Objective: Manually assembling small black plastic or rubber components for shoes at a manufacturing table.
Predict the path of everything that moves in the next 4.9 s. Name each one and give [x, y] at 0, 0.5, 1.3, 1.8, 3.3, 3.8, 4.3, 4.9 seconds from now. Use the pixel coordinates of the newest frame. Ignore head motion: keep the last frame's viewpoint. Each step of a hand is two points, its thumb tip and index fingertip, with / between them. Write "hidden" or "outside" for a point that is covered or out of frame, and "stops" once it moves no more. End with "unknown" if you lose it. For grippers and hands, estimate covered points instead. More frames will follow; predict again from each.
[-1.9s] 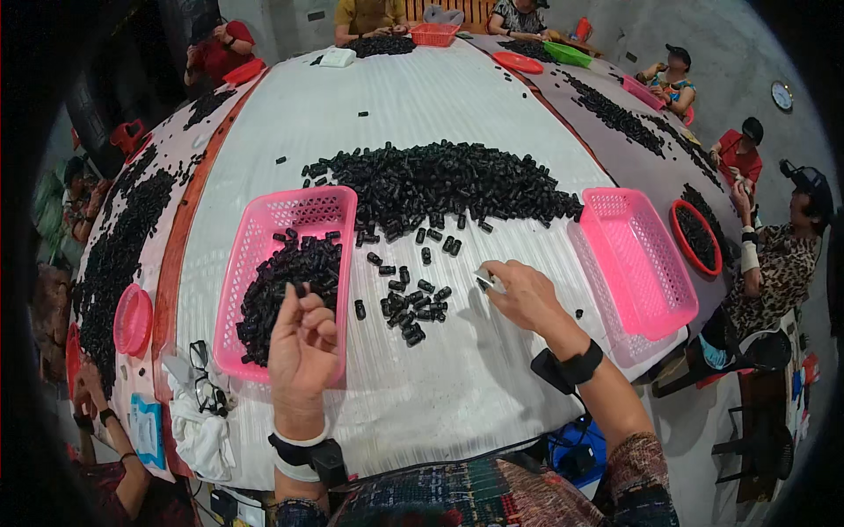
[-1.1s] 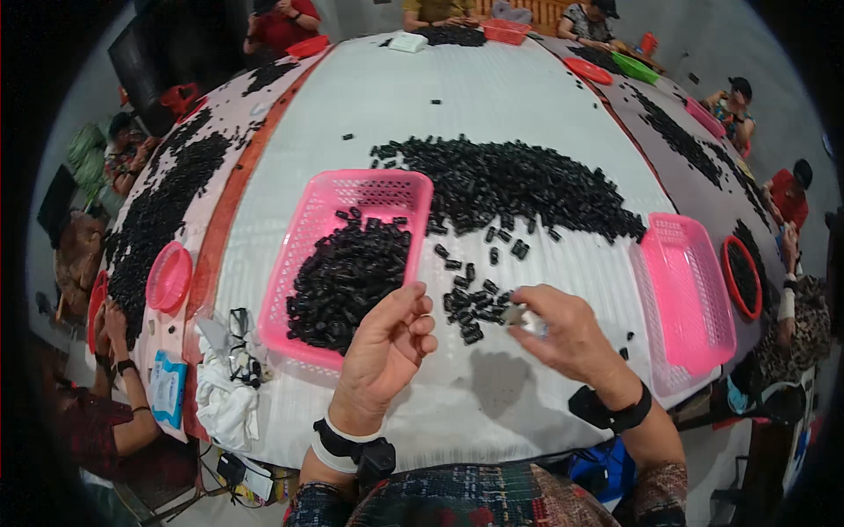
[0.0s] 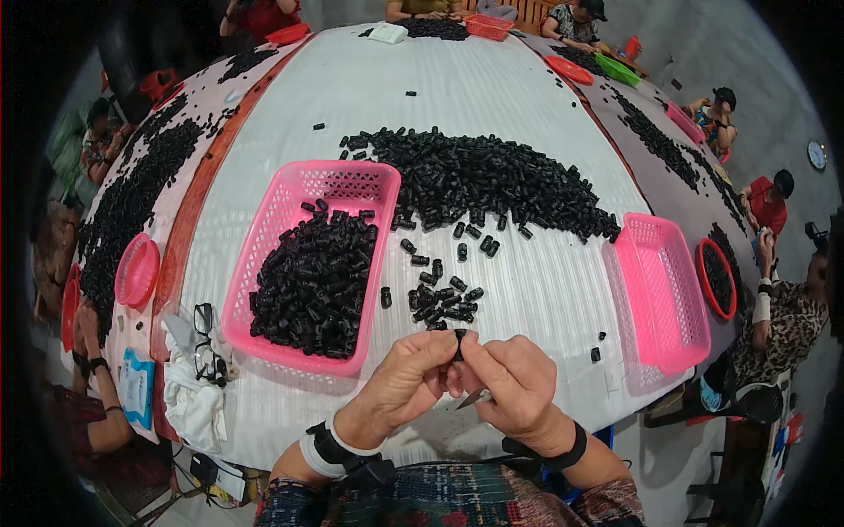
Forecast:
small metal blade with white-wrapped handle: [475, 397] [475, 399] [505, 378] [483, 401] [495, 407] [470, 354] [468, 353] [462, 360]
small black plastic component: [459, 341] [464, 348] [469, 350] [461, 350] [464, 356] [467, 366] [465, 365] [464, 353]
left hand: [446, 333]/[464, 343] [451, 339]/[471, 342] [457, 341]/[476, 350] [450, 343]/[465, 351] [452, 342]/[465, 353] [457, 349]/[466, 361] [454, 348]/[462, 358] [455, 345]/[459, 352]
right hand: [481, 373]/[471, 339] [471, 384]/[469, 353] [471, 369]/[476, 330] [474, 374]/[473, 349] [470, 393]/[475, 375] [478, 354]/[482, 357] [474, 353]/[484, 355] [470, 357]/[477, 361]

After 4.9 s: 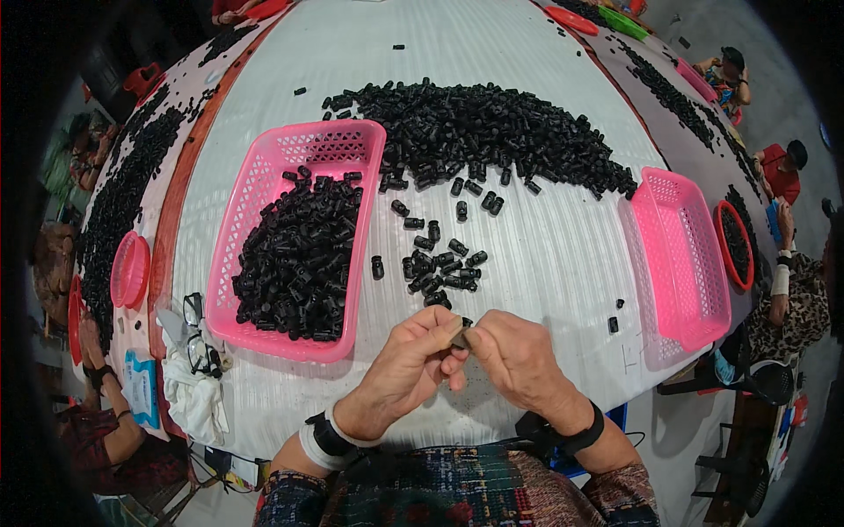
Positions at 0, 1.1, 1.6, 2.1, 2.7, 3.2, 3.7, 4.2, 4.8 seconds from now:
small metal blade with white-wrapped handle: [462, 339] [467, 327] [512, 333] [485, 383] [491, 384] [483, 357] [476, 331] [472, 342] [498, 375]
small black plastic component: [463, 331] [463, 340] [459, 329] [468, 331] [466, 330] [468, 336] [472, 347] [469, 334] [476, 330]
left hand: [452, 322]/[457, 330] [452, 324]/[458, 335] [450, 318]/[458, 329] [454, 317]/[472, 334] [453, 318]/[470, 334] [458, 326]/[471, 341] [462, 334]/[469, 349] [458, 327]/[468, 339] [465, 321]/[481, 342]
right hand: [470, 335]/[479, 339] [474, 326]/[483, 328] [480, 344]/[493, 330] [474, 353]/[479, 328] [488, 366]/[476, 330] [501, 336]/[497, 320] [484, 330]/[485, 334] [479, 349]/[482, 346] [477, 355]/[484, 327]

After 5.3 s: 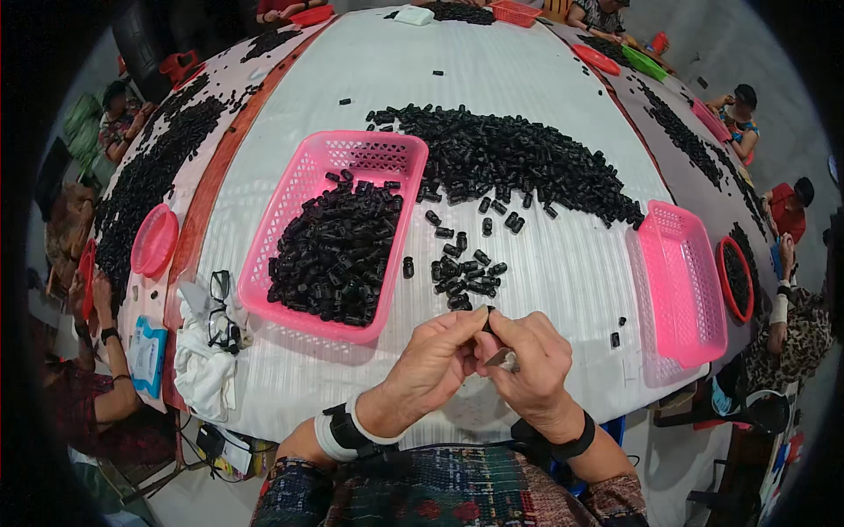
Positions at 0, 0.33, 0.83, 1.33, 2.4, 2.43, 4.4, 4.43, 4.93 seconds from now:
small metal blade with white-wrapped handle: [502, 358] [497, 356] [513, 314] [459, 310] [507, 352] [507, 352] [524, 352] stops
small black plastic component: [488, 319] [484, 319] [344, 247] hidden hidden hidden hidden hidden hidden
small black plastic component: hidden hidden hidden [472, 292] [492, 317] [493, 317] [497, 327] [497, 327] [489, 327]
left hand: [475, 308]/[490, 331] [470, 309]/[484, 328] [324, 239]/[349, 246] [358, 259]/[376, 265] [477, 307]/[488, 309] [479, 305]/[490, 308] [479, 318]/[501, 328] stops
right hand: [476, 356]/[496, 316] [476, 357]/[494, 315] [502, 320]/[510, 307] [470, 326]/[468, 305] [489, 352]/[508, 307] [490, 349]/[510, 305] [484, 359]/[501, 308] [484, 358]/[502, 308] [484, 355]/[494, 309]

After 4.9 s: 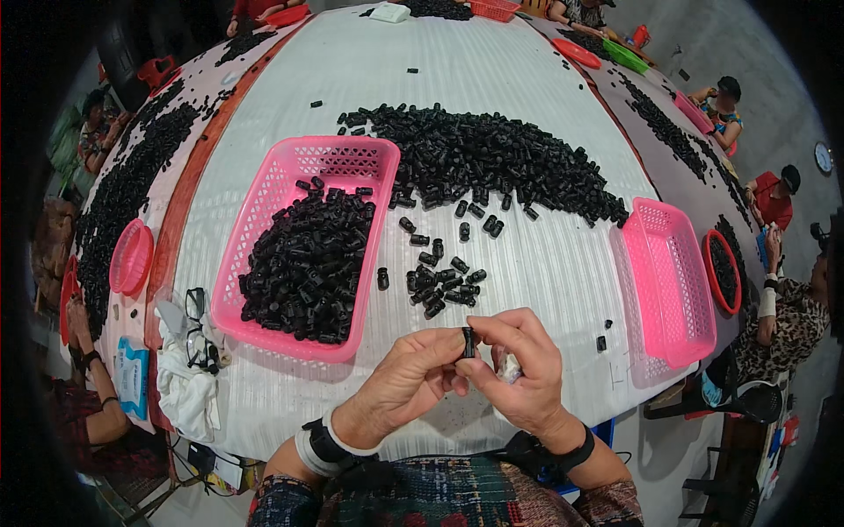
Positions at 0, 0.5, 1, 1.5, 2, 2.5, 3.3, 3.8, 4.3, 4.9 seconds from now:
small metal blade with white-wrapped handle: [508, 368] [487, 391] [488, 398] [489, 398] [495, 397] [493, 397] [473, 345] [468, 346] [478, 338] [470, 341]
small black plastic component: [468, 343] [466, 343] [466, 344] [467, 348] [471, 352] [470, 354] [469, 361] [465, 360] stops
left hand: [454, 335]/[477, 342] [451, 335]/[471, 344] [452, 339]/[465, 344] [456, 338]/[470, 343] [458, 343]/[468, 347] [459, 343]/[471, 348] [459, 345]/[471, 356] [456, 345]/[465, 351] stops
right hand: [465, 372]/[473, 324] [467, 366]/[473, 336] [469, 365]/[475, 347] [478, 387]/[478, 351] [461, 374]/[478, 359] [463, 370]/[481, 362] [481, 345]/[487, 349] [474, 345]/[488, 350] [486, 339]/[488, 344] [477, 339]/[488, 345]

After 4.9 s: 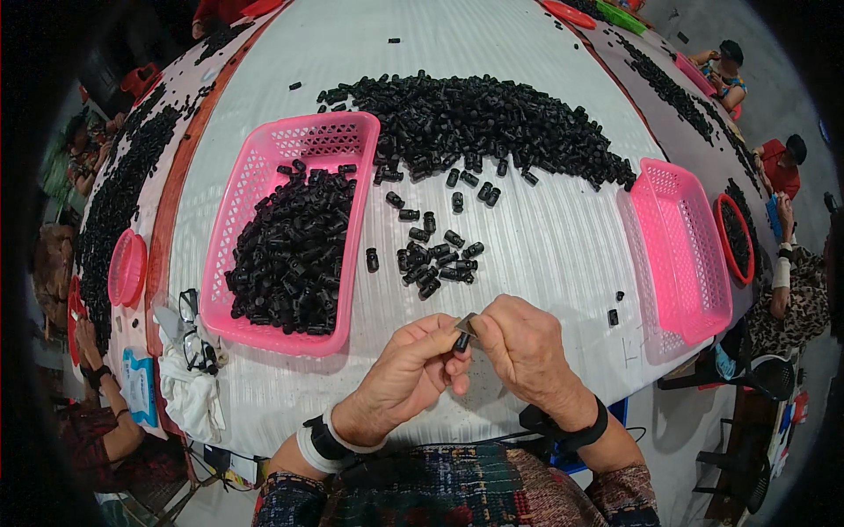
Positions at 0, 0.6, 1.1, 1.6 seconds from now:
small metal blade with white-wrapped handle: [467, 324] [485, 315] [466, 322] [461, 335]
right hand: [475, 322]/[487, 327] [490, 315]/[497, 326] [475, 323]/[486, 327] [471, 335]/[480, 337]

